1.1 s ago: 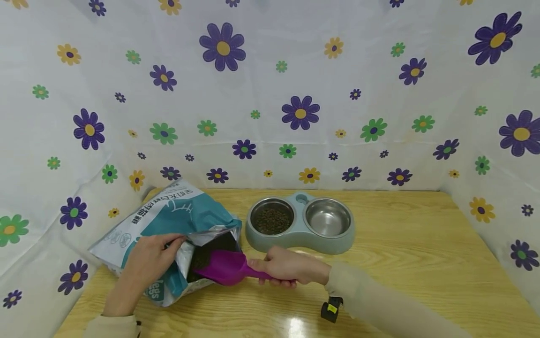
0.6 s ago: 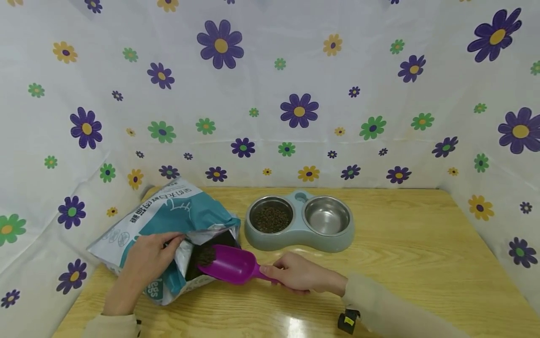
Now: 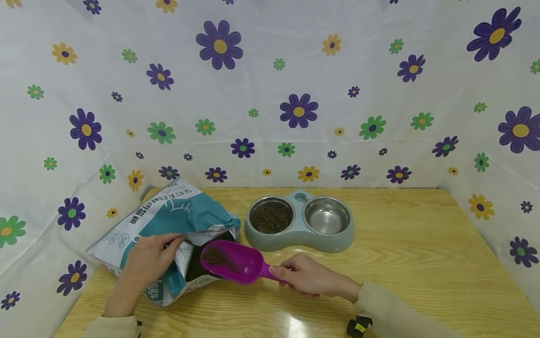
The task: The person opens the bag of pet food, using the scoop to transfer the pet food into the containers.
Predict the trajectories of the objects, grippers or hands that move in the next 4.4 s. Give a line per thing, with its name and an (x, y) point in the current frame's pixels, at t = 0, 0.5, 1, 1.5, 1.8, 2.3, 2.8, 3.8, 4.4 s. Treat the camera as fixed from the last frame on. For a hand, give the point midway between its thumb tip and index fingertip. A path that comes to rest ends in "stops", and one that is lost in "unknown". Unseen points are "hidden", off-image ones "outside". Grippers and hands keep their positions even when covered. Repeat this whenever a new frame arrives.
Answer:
magenta plastic scoop: (240, 263) (239, 257) (268, 232) (292, 209) (296, 207) (292, 205) (285, 211) (298, 198) (288, 230)
right hand: (267, 272) (269, 267) (292, 245) (312, 223) (316, 218) (309, 213) (298, 218) (309, 216) (316, 239)

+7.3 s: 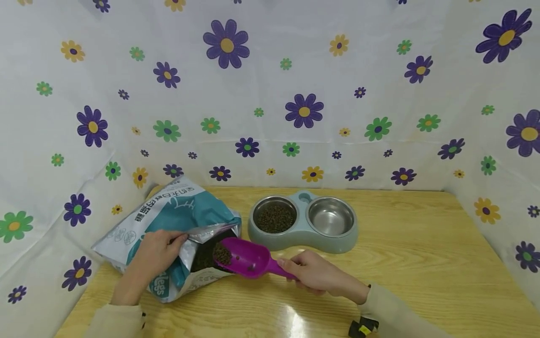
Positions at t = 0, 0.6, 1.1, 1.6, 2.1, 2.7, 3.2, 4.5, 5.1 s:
magenta plastic scoop: (250, 259) (266, 248) (299, 224) (304, 214) (303, 212) (298, 208) (298, 204) (291, 208) (257, 255)
right hand: (275, 266) (294, 258) (321, 238) (323, 226) (321, 225) (313, 221) (308, 218) (311, 225) (283, 257)

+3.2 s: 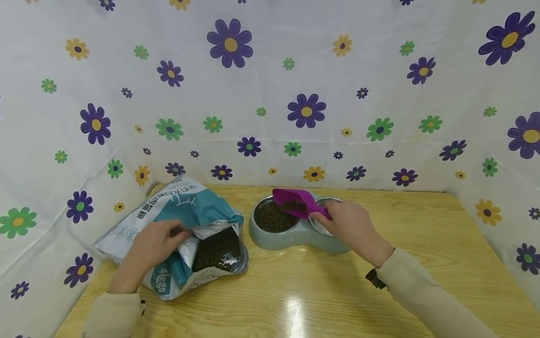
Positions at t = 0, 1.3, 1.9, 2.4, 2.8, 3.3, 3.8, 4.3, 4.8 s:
magenta plastic scoop: (300, 204) (292, 208) (258, 253) (254, 256) (248, 259) (246, 260) (253, 260) (250, 254) (273, 248)
right hand: (310, 218) (312, 225) (284, 256) (272, 243) (263, 248) (265, 251) (280, 256) (281, 255) (302, 250)

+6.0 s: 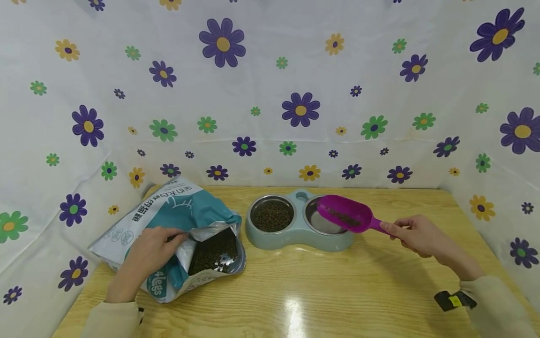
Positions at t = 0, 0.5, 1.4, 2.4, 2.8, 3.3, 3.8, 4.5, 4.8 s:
magenta plastic scoop: (352, 215) (348, 213) (349, 213) (331, 212) (298, 244) (264, 254) (251, 251) (235, 257) (239, 257)
right hand: (371, 228) (362, 225) (360, 226) (353, 233) (321, 259) (285, 266) (260, 262) (250, 266) (256, 266)

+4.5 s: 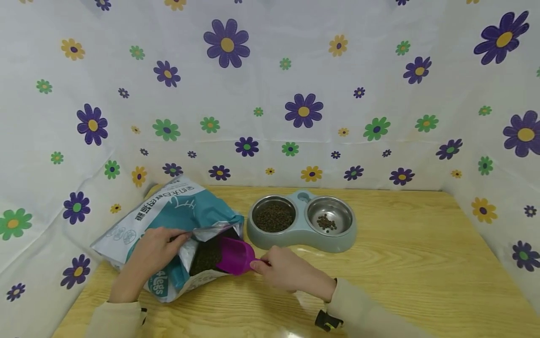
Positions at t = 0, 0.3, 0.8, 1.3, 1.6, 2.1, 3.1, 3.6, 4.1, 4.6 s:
magenta plastic scoop: (237, 256) (241, 257) (248, 256) (247, 258) (253, 255) (286, 244) (354, 215) (353, 214) (352, 214) (350, 210)
right hand: (252, 266) (258, 266) (263, 268) (267, 264) (278, 265) (311, 259) (362, 228) (360, 228) stops

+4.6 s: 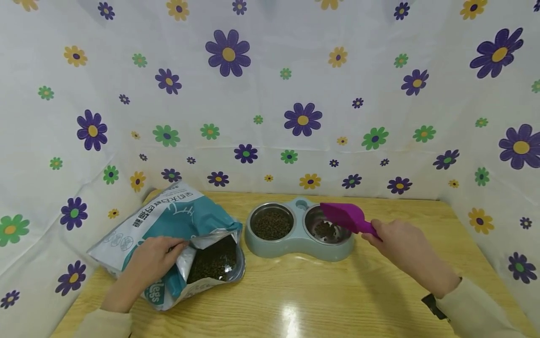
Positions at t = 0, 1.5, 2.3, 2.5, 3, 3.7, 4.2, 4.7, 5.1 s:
magenta plastic scoop: (348, 218) (265, 263) (251, 263) (249, 264) (240, 268) (242, 271) (247, 268) (284, 256) (328, 241)
right hand: (356, 235) (290, 267) (268, 251) (264, 255) (263, 266) (270, 279) (279, 279) (313, 269) (352, 254)

